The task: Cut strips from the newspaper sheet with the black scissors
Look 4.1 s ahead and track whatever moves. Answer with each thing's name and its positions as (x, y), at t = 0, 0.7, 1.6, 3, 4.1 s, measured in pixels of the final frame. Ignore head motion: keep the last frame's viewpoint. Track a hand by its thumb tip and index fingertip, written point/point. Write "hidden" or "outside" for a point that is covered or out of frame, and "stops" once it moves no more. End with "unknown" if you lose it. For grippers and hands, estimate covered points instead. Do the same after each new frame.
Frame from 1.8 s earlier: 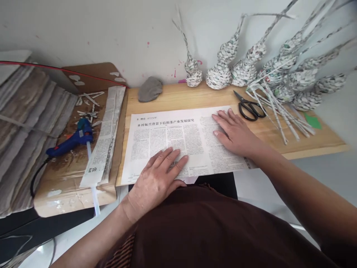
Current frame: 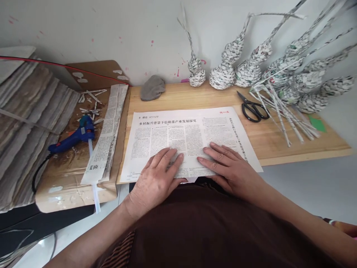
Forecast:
newspaper sheet: (189, 143) (190, 141) (191, 141) (190, 129) (188, 137)
left hand: (183, 177)/(183, 156) (153, 176)/(164, 164) (159, 178)/(172, 161) (154, 153)/(164, 149) (152, 168)/(162, 164)
right hand: (210, 173)/(199, 161) (225, 169)/(215, 163) (224, 169)/(215, 162) (224, 152)/(216, 151) (225, 163)/(215, 159)

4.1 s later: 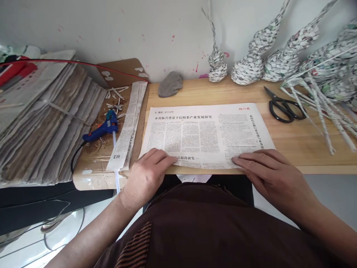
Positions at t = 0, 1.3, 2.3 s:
left hand: (167, 163)/(177, 160) (160, 173)/(177, 164) (167, 154)/(163, 152)
right hand: (245, 167)/(233, 160) (249, 170)/(242, 162) (244, 156)/(254, 159)

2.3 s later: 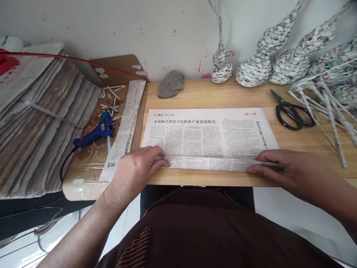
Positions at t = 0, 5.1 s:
left hand: (166, 161)/(163, 159) (151, 156)/(145, 156)

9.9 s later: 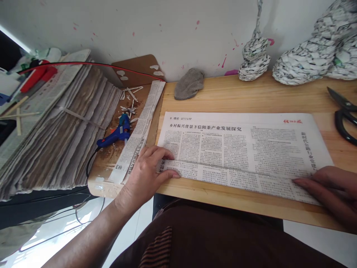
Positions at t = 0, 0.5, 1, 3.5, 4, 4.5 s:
left hand: (177, 169)/(172, 160) (173, 166)/(173, 158) (170, 168)/(179, 161) (166, 161)/(155, 148) (159, 159)/(156, 153) (165, 175)/(177, 159)

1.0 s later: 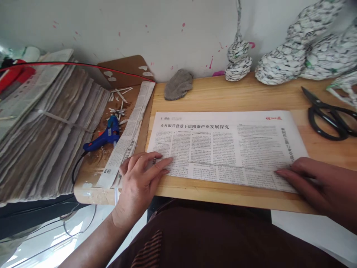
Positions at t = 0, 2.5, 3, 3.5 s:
left hand: (162, 168)/(171, 161) (158, 162)/(146, 149) (151, 160)/(148, 154) (157, 176)/(168, 158)

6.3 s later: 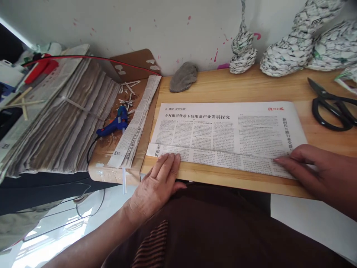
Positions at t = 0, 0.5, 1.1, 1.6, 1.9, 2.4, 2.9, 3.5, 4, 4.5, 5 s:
newspaper sheet: (226, 136) (223, 134) (220, 133) (219, 133) (218, 133) (213, 132) (213, 133) (210, 136) (212, 137) (211, 136) (223, 137)
left hand: (185, 185)/(179, 157) (187, 191)/(192, 162) (190, 187)/(202, 164) (201, 189)/(202, 161) (203, 189)/(217, 162) (196, 181)/(225, 164) (196, 174)/(219, 164) (195, 174)/(224, 165) (199, 175)/(225, 165) (198, 176)/(229, 167) (219, 184)/(231, 165)

